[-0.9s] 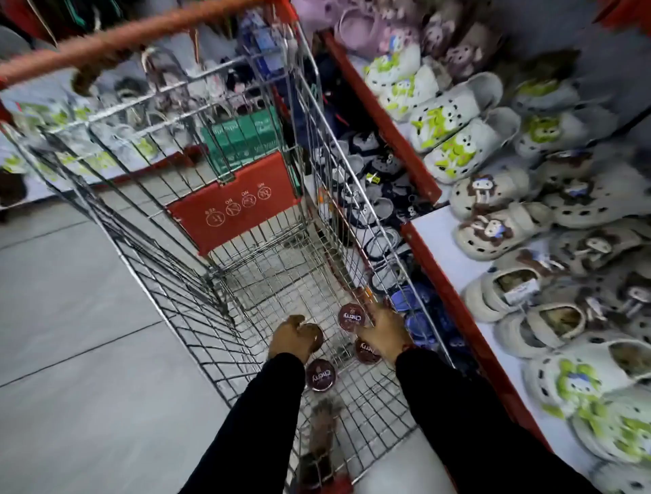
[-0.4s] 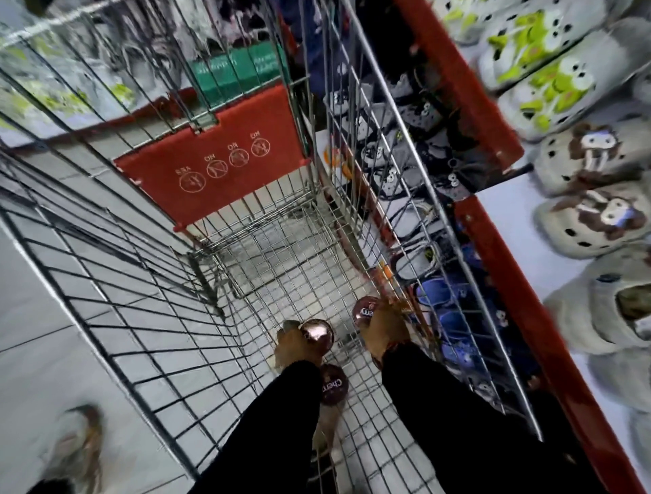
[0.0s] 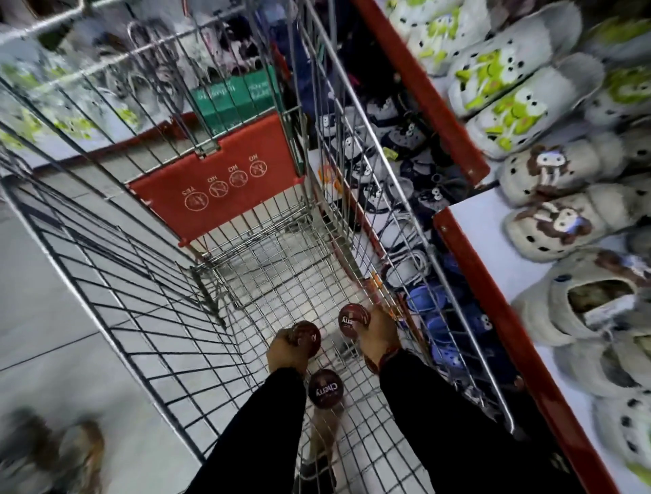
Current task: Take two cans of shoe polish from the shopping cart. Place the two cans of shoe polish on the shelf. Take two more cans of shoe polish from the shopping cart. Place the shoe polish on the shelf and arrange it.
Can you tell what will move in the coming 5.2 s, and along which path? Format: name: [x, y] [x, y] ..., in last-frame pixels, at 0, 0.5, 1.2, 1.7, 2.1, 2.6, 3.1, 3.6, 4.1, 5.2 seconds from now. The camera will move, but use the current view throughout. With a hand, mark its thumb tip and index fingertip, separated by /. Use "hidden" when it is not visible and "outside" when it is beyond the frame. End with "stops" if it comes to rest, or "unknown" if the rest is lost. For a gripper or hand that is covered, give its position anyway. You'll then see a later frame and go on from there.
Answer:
round maroon Cherry shoe polish tin: [306, 337] [345, 366] hidden hidden hidden hidden hidden hidden hidden hidden
round maroon Cherry shoe polish tin: [353, 320] [414, 341] hidden hidden hidden hidden hidden hidden hidden hidden
round maroon Cherry shoe polish tin: [325, 388] [325, 388] [325, 388] [325, 388] [325, 388] [325, 388] [325, 388] [325, 388] [327, 388] [356, 368]
round maroon Cherry shoe polish tin: [384, 362] [384, 362] [384, 362] [384, 362] [384, 362] [384, 362] [384, 362] [384, 362] [378, 359] [438, 365]
left hand: [312, 338]/[301, 338] [345, 371]/[344, 377] unknown
right hand: [356, 325]/[365, 316] [431, 372]/[429, 349] unknown

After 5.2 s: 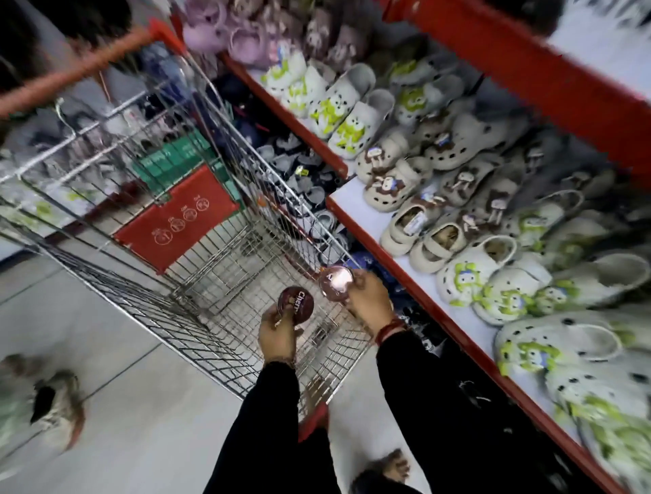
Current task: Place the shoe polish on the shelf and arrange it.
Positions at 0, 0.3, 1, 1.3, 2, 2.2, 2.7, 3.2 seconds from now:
round maroon Cherry shoe polish tin: [295, 305] [397, 256] outside outside outside outside outside outside
round maroon Cherry shoe polish tin: [336, 282] [467, 250] outside outside outside outside outside outside
left hand: [290, 307]/[286, 308] [367, 253]/[370, 251] outside outside outside outside outside outside
right hand: [352, 284]/[350, 274] [477, 254]/[469, 240] outside outside outside outside outside outside

